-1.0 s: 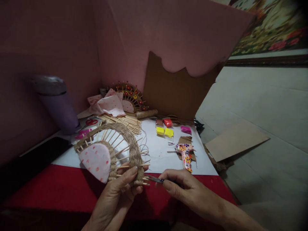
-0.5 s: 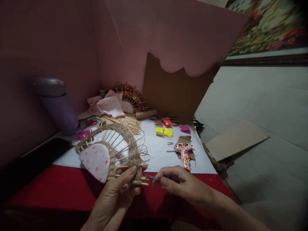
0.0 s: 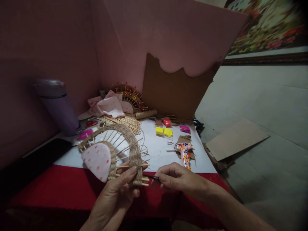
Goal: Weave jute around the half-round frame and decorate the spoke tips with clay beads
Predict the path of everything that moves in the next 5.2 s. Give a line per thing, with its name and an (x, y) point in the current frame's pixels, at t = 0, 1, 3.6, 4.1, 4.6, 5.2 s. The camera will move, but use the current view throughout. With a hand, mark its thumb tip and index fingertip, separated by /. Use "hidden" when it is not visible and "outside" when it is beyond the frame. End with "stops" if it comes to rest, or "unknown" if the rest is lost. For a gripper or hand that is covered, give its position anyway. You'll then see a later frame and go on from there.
half-round jute-woven stick frame: (112, 154) (111, 155) hidden hidden (114, 148) (113, 150)
dark blue utility knife: (158, 178) (155, 176) (177, 130) stops
floral hot glue gun: (184, 151) (184, 151) (184, 151) (184, 151) (184, 148) (210, 148)
left hand: (137, 170)/(135, 163) (137, 170)/(130, 166) unknown
right hand: (159, 175)/(159, 189) (155, 183)/(149, 180) (169, 141)/(166, 134) (204, 140)/(201, 140) (180, 154)/(185, 146) (201, 155)/(200, 156)

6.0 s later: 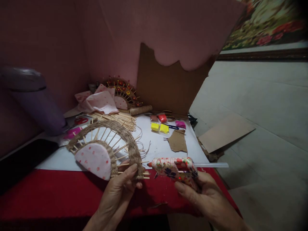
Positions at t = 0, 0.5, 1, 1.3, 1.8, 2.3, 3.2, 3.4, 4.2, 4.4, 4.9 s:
floral hot glue gun: (176, 170) (166, 150) (158, 148) (157, 147) (156, 148) (155, 147) (157, 146) (173, 148) (177, 175) (172, 172) (170, 172)
left hand: (138, 167)/(133, 162) (139, 167)/(136, 161) (139, 166)/(136, 160) (139, 166)/(137, 160) (140, 167)/(138, 160) (140, 167)/(137, 159) (140, 166)/(142, 163) (140, 168)/(138, 164) stops
right hand: (175, 183)/(170, 172) (153, 167)/(154, 161) (147, 167)/(150, 159) (144, 166)/(148, 156) (146, 165)/(148, 159) (144, 168)/(147, 158) (145, 161)/(151, 156) (166, 157)/(167, 165) (175, 193)/(163, 178) (173, 186)/(161, 171) (171, 188)/(158, 175)

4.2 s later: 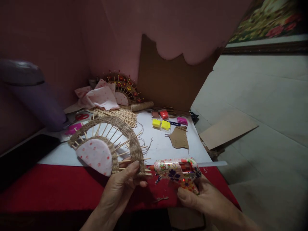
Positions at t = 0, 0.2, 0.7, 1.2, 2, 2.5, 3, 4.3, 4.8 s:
floral hot glue gun: (179, 171) (174, 169) (173, 169) (173, 170) (172, 169) (172, 168) (172, 168) (171, 171) (172, 175)
right hand: (177, 189)/(164, 174) (175, 183)/(162, 167) (173, 184)/(160, 171) (173, 187)/(158, 168) (173, 185)/(158, 168) (172, 186)/(162, 178) (174, 186)/(166, 182) (168, 189)/(156, 170) (170, 193)/(160, 173)

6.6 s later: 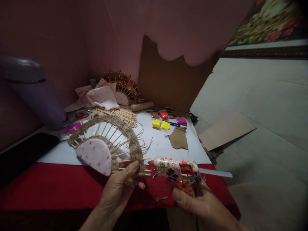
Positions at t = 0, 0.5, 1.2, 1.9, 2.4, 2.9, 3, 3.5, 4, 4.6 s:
floral hot glue gun: (177, 172) (186, 175) (173, 171) (170, 170) (171, 170) (171, 172) (171, 171) (171, 171) (199, 144) (181, 144)
right hand: (173, 189)/(167, 165) (179, 197)/(163, 172) (170, 184)/(157, 171) (169, 184)/(156, 172) (169, 186)/(156, 173) (169, 187)/(156, 177) (168, 185)/(157, 173) (169, 184)/(161, 179) (194, 149)/(194, 152) (170, 158)/(165, 158)

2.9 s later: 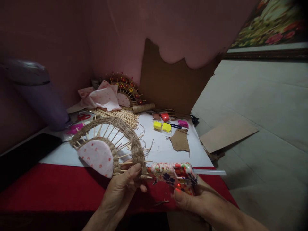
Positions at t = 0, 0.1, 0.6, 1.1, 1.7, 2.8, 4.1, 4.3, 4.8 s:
floral hot glue gun: (174, 175) (174, 174) (174, 175) (201, 147) (183, 148) stops
right hand: (172, 191)/(158, 180) (171, 189)/(159, 176) (171, 188)/(163, 182) (196, 152)/(196, 154) (172, 160)/(167, 161) (159, 173)/(148, 175) (164, 177)/(157, 167) (163, 178)/(157, 167) (165, 176)/(158, 164)

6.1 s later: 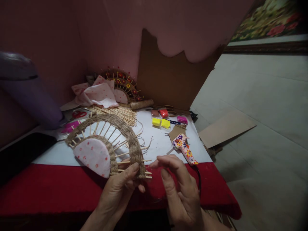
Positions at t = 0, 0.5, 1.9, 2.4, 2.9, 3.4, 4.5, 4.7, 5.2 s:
half-round jute-woven stick frame: (106, 147) (106, 147) (102, 150) (100, 149) stops
loose jute twine strands: (142, 139) (142, 139) (142, 139) (142, 139) (139, 141) (147, 111) (138, 119) stops
left hand: (139, 165)/(137, 164) (139, 165)/(137, 164) (131, 171)/(136, 169) (131, 170)/(130, 169) (131, 171)/(127, 169) (134, 169)/(132, 166) (132, 168)/(130, 166) (133, 169)/(130, 169) (132, 169)/(129, 166)
right hand: (166, 172)/(158, 161) (164, 174)/(155, 163) (193, 182)/(174, 166) (157, 144)/(155, 147) (143, 149)/(142, 149) (160, 108)/(157, 106) (168, 201)/(161, 169) (166, 196)/(158, 167) (167, 202)/(160, 171)

